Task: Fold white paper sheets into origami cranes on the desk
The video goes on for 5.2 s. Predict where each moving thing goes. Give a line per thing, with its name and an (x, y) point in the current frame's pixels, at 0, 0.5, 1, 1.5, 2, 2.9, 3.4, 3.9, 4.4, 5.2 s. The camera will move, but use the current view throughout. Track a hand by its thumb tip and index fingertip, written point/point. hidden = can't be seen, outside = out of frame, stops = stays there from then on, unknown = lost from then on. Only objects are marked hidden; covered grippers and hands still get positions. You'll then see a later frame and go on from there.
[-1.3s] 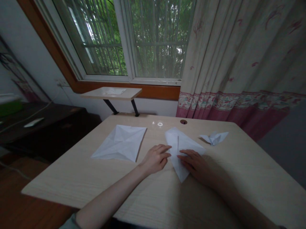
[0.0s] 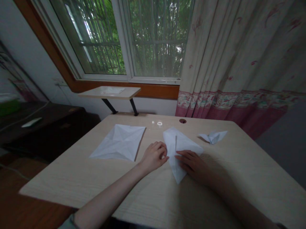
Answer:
left hand: (168, 157)/(165, 157) (170, 165)/(163, 163) (171, 165)/(163, 164) (174, 174)/(163, 169) (176, 186)/(165, 175) (173, 166)/(169, 167) (172, 162)/(169, 163) (173, 167)/(174, 162) (174, 167)/(175, 163) (175, 170)/(172, 150)
right hand: (182, 164)/(175, 158) (182, 164)/(175, 158) (182, 164)/(173, 157) (182, 164)/(174, 157) (181, 164)/(174, 158) (182, 164)/(174, 157) (183, 163)/(176, 157) (184, 160)/(178, 154) (184, 160)/(178, 154) (188, 157)/(180, 151)

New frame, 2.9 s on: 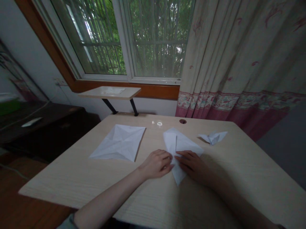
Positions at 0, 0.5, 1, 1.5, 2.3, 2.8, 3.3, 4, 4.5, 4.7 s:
white origami paper sheet: (179, 148) (179, 147) (179, 146) (175, 148) (174, 146) (174, 146) (175, 145) (174, 143) stops
left hand: (173, 167)/(169, 167) (172, 162)/(169, 164) (173, 168)/(174, 162) (174, 167)/(175, 163) (175, 170)/(172, 150) (174, 171)/(171, 153) (173, 163)/(172, 161) (169, 155)/(169, 155) (167, 151)/(165, 152) (166, 150)/(165, 151)
right hand: (182, 164)/(174, 157) (183, 163)/(175, 158) (184, 161)/(178, 155) (184, 161)/(178, 154) (187, 157)/(180, 152) (188, 158)/(180, 155) (185, 162)/(179, 159) (184, 163)/(178, 161) (187, 157)/(187, 161) (189, 152)/(191, 158)

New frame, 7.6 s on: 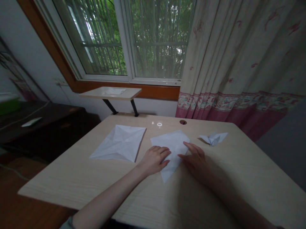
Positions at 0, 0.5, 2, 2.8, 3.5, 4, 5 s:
left hand: (169, 161)/(172, 153) (168, 161)/(173, 159) (171, 167)/(177, 161) (170, 167)/(176, 161) (170, 166)/(176, 160) stops
right hand: (187, 158)/(180, 156) (188, 159)/(178, 158) (187, 156)/(186, 160) (186, 159)/(184, 161) (184, 164)/(183, 166) (182, 171)/(180, 174) (175, 188)/(178, 190)

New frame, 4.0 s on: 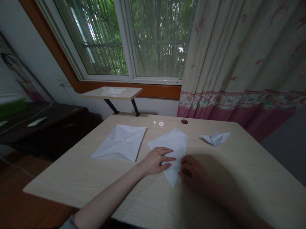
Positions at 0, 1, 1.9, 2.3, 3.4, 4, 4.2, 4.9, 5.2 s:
left hand: (171, 166)/(177, 160) (170, 164)/(176, 159) (170, 164)/(176, 161) (172, 165)/(175, 162) (175, 186)/(174, 167) (171, 159)/(170, 161) (167, 150)/(164, 155) (163, 149)/(169, 143) (167, 157)/(177, 155)
right hand: (183, 171)/(181, 174) (176, 188)/(179, 191) (194, 160)/(185, 160) (192, 160)/(185, 161) (189, 157)/(187, 161) (189, 157)/(188, 159) (189, 156)/(187, 156) stops

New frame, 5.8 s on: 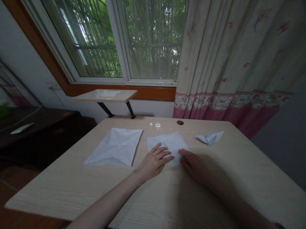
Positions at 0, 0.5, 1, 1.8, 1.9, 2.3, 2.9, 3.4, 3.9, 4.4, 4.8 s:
white origami paper sheet: (170, 147) (173, 149) (176, 150) stops
left hand: (164, 162)/(175, 158) (163, 158)/(169, 156) (162, 162)/(171, 158) (163, 162)/(169, 161) (164, 161)/(168, 160) (164, 156)/(162, 157) (165, 157)/(160, 159) (167, 162)/(160, 162) (170, 169)/(160, 168) (172, 175)/(162, 172) (175, 181)/(163, 176)
right hand: (185, 160)/(179, 154) (183, 163)/(178, 162) (182, 164)/(179, 165) (181, 165)/(175, 159) (181, 166)/(175, 160) (179, 170)/(173, 160) (180, 168)/(173, 160) stops

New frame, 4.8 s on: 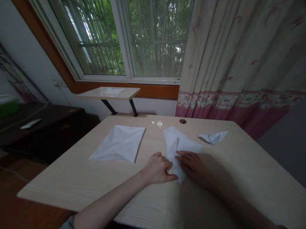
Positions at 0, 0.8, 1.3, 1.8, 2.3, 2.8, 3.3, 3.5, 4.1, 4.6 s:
white origami paper sheet: (179, 148) (180, 148) (179, 148) (179, 148) (179, 147) (179, 146) (176, 147) (176, 147) (173, 146) (172, 143)
left hand: (177, 179)/(165, 174) (179, 186)/(167, 178) (174, 164)/(169, 166) (169, 158)/(173, 157) (169, 160)/(173, 159) (171, 162)/(177, 157) (174, 165)/(173, 166) (175, 169)/(177, 167) (171, 158)/(172, 156) (174, 167)/(170, 153)
right hand: (183, 164)/(175, 158) (183, 164)/(176, 158) (183, 164)/(175, 158) (182, 164)/(174, 158) (184, 163)/(177, 159) (185, 162)/(177, 157) (185, 162)/(178, 157) (185, 162)/(178, 157) (194, 158)/(185, 149) (187, 161)/(180, 153)

